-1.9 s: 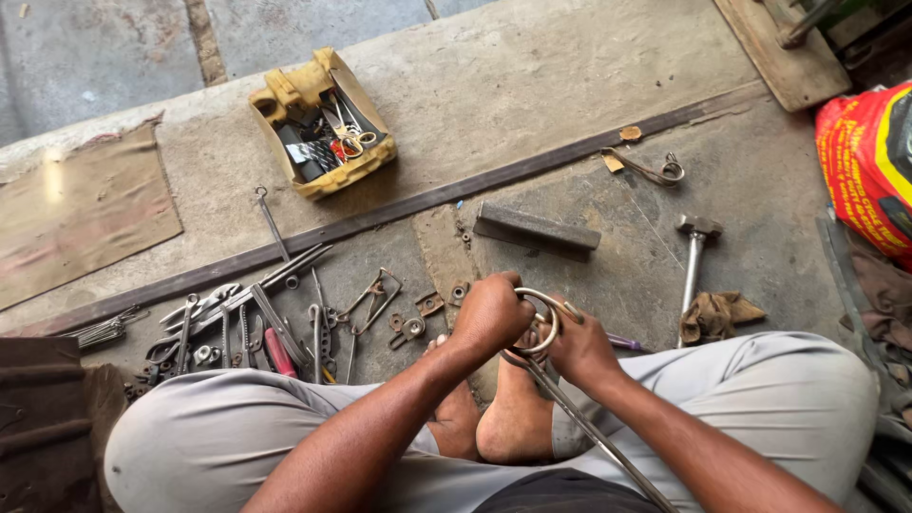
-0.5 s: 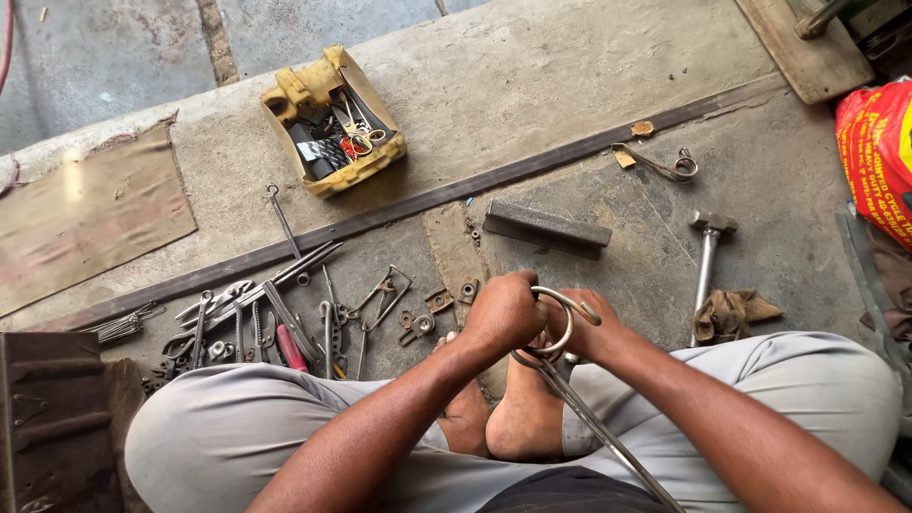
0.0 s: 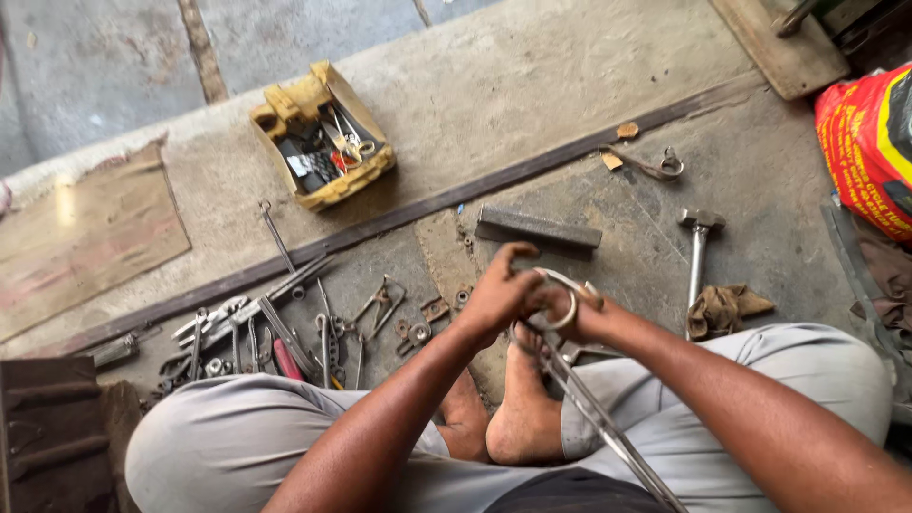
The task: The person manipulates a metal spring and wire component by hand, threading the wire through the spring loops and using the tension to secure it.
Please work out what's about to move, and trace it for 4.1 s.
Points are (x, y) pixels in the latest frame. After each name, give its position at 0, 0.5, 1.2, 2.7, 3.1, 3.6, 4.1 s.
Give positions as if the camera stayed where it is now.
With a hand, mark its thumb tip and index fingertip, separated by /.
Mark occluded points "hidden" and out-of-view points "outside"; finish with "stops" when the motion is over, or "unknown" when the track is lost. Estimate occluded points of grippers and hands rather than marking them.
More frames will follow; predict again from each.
metal wire spring with two coils and a long U-shaped loop: (559, 368) (542, 266) (502, 268) (493, 265) (493, 266) (512, 272) (498, 270)
left hand: (537, 277)/(531, 254) (559, 272)/(512, 221) (531, 284)/(546, 272) (534, 283)/(559, 315) (512, 268)/(558, 294) (523, 259)/(548, 262) (431, 199)/(473, 204)
right hand: (542, 318)/(522, 311) (571, 264)/(568, 274) (551, 306)/(549, 307) (538, 323)/(539, 306) (551, 336)/(550, 316) (539, 338)/(536, 310) (536, 346)/(537, 323)

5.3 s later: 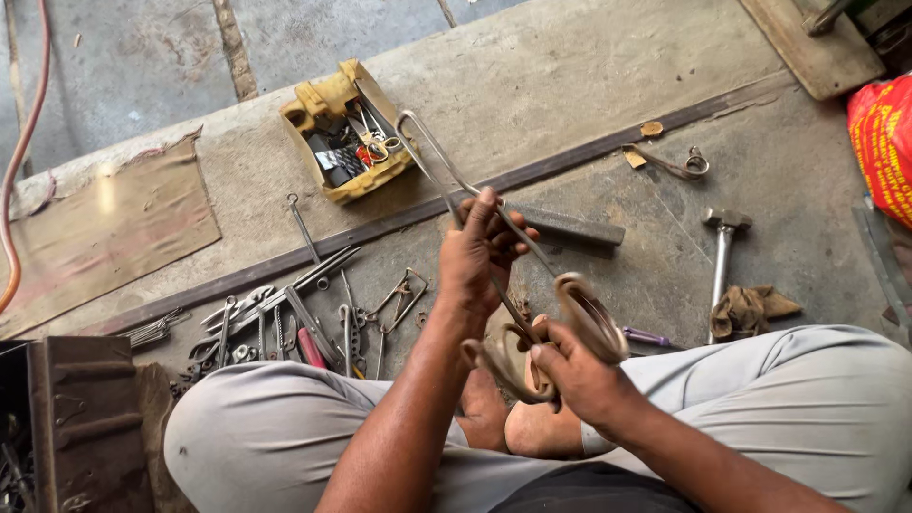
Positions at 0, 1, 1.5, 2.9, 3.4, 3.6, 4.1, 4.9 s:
metal wire spring with two coils and a long U-shaped loop: (510, 268) (497, 272) (467, 260) (508, 257) (507, 254) (516, 251) (532, 229) (553, 242)
left hand: (485, 194)/(492, 207) (470, 211)/(495, 218) (431, 200)/(461, 199) (485, 200)/(503, 208) (494, 191)/(498, 199) (502, 190)/(518, 193) (562, 232)/(570, 233) (585, 262)/(601, 249)
right hand: (532, 353)/(520, 339) (511, 349)/(505, 349) (553, 347)/(541, 346) (517, 342)/(530, 347) (539, 363)/(530, 337) (528, 347)/(523, 335) (520, 329)/(516, 315) (534, 323)/(536, 312)

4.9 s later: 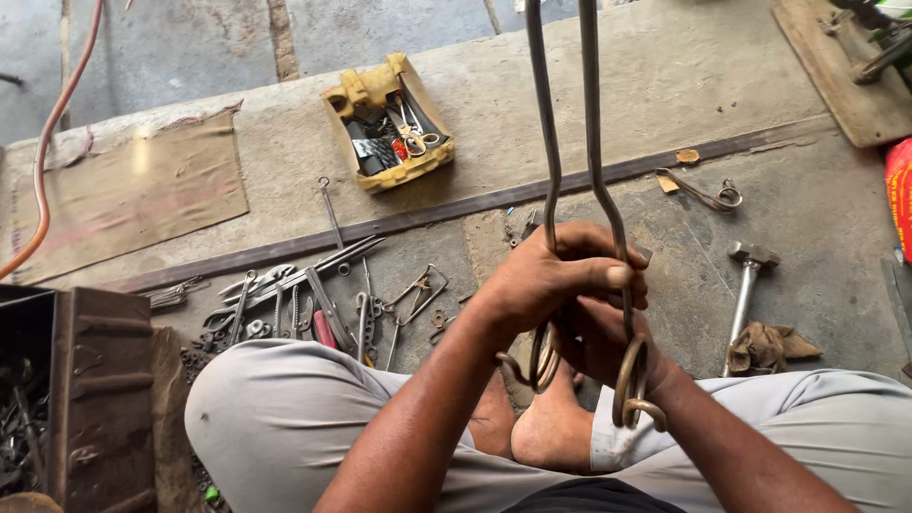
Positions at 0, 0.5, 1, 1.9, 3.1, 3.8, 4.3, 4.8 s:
metal wire spring with two coils and a long U-shaped loop: (587, 249) (569, 226) (547, 219) (558, 220) (538, 224) (540, 236) (587, 293) (641, 322)
small piece of brown sandpaper: hidden hidden hidden hidden (571, 330) (617, 281) (654, 243) hidden
left hand: (625, 272)/(639, 261) (616, 238)/(614, 240) (588, 218)/(595, 222) (601, 231)/(599, 231) (572, 221)/(578, 220) (593, 244)/(593, 240) (562, 269)/(578, 240) (671, 370)/(611, 260)
right hand: (556, 329)/(559, 318) (546, 331)/(524, 327) (537, 288)/(532, 291) (535, 305)/(524, 297) (563, 345)/(553, 329) (542, 328)/(542, 302) (661, 222)/(646, 219) (702, 226)/(696, 202)

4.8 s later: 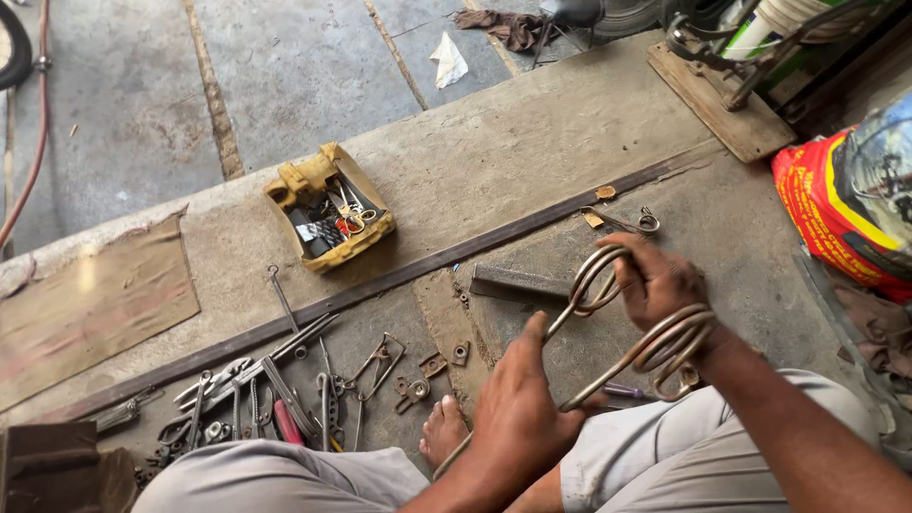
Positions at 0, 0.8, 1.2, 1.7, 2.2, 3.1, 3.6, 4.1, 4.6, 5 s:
metal wire spring with two coils and a long U-shaped loop: (577, 353) (574, 366) (570, 370) (559, 366) (541, 356) (563, 368) (562, 379) (545, 379) (544, 371) (556, 374)
small piece of brown sandpaper: hidden hidden (587, 320) (596, 321) (605, 322) hidden hidden hidden (608, 361) hidden
left hand: (607, 396)/(537, 301) (553, 411)/(545, 360) (555, 409)/(535, 365) (560, 408)/(534, 357) (551, 380)/(528, 354) (550, 416)/(535, 373) (551, 419)/(533, 380) (538, 418)/(520, 383) (534, 403)/(507, 368) (530, 408)/(512, 342)
right hand: (617, 259)/(609, 238) (611, 274)/(615, 247) (582, 312)/(586, 306) (595, 298)/(598, 277) (578, 326)/(586, 318) (577, 313)/(583, 292) (580, 337)/(588, 326) (640, 319)/(633, 301) (609, 350)/(616, 348) (612, 350)/(624, 351)

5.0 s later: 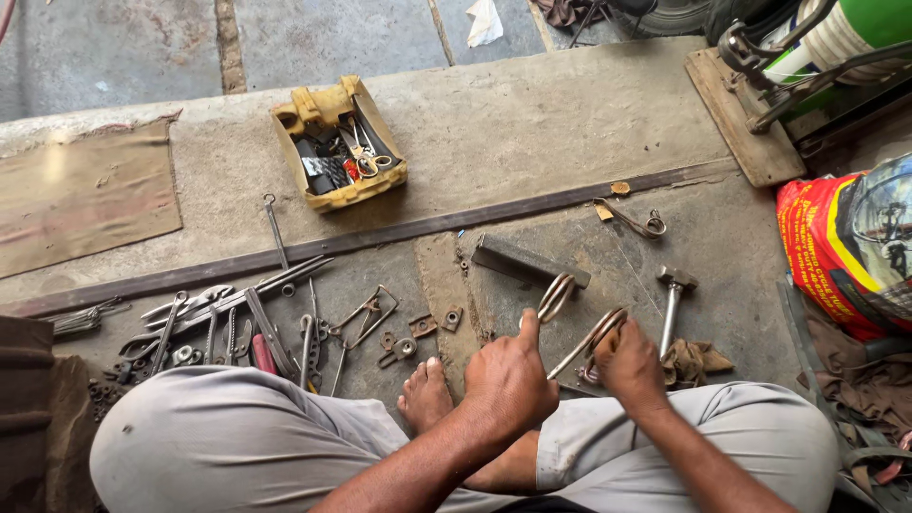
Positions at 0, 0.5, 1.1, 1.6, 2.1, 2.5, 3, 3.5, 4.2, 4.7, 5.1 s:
metal wire spring with two coils and a long U-shaped loop: (553, 351) (553, 355) (538, 363) (531, 345) (517, 276) (488, 240) (475, 242) (480, 232) (475, 253) (496, 241) (497, 244)
left hand: (534, 377)/(521, 313) (537, 380)/(526, 340) (527, 392)/(531, 332) (528, 373)/(524, 304) (563, 308)/(504, 224) (523, 271)/(471, 236) (510, 248)/(466, 221) (514, 249)/(474, 216) (514, 231)/(477, 206) (537, 237)/(497, 214) (538, 241)/(499, 216)
right hand: (605, 337)/(615, 339) (609, 319)/(611, 304) (587, 348)/(585, 333) (590, 320)/(591, 329) (532, 309)/(518, 314) (486, 304)/(483, 296) unknown

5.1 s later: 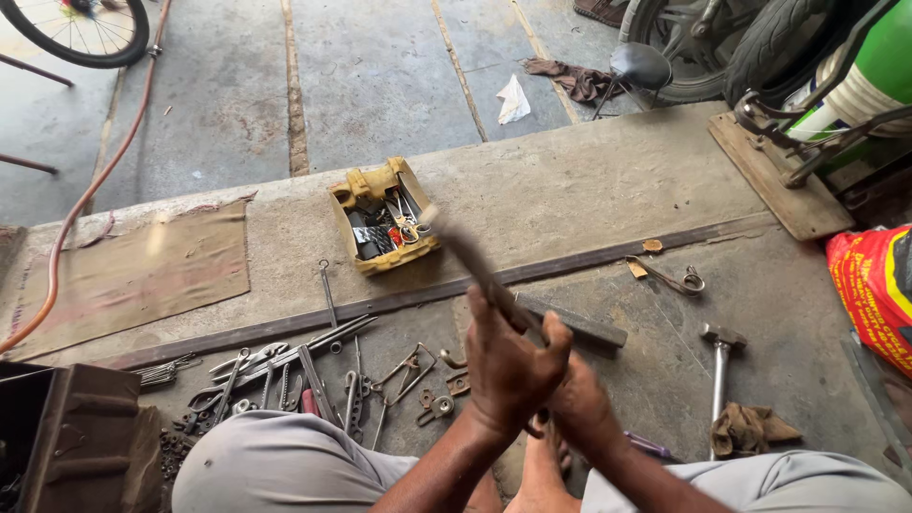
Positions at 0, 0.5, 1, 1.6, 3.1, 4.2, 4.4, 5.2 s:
metal wire spring with two coils and a long U-shaped loop: (513, 313) (518, 305) (501, 292) (495, 315) (510, 326) (502, 346) (498, 351) (501, 318)
left hand: (549, 313)/(509, 291) (547, 305)/(509, 286) (534, 304)/(496, 282) (531, 306)/(489, 283) (519, 308)/(560, 304) (511, 326)/(512, 307) (527, 338)/(524, 309) (505, 313)/(524, 278)
right hand: (538, 362)/(526, 369) (524, 403)/(531, 399) (562, 337)/(557, 356) (538, 346)/(539, 333) (537, 411)/(523, 409) (582, 310)/(584, 290) (580, 317)/(575, 290) (670, 351)/(664, 343)

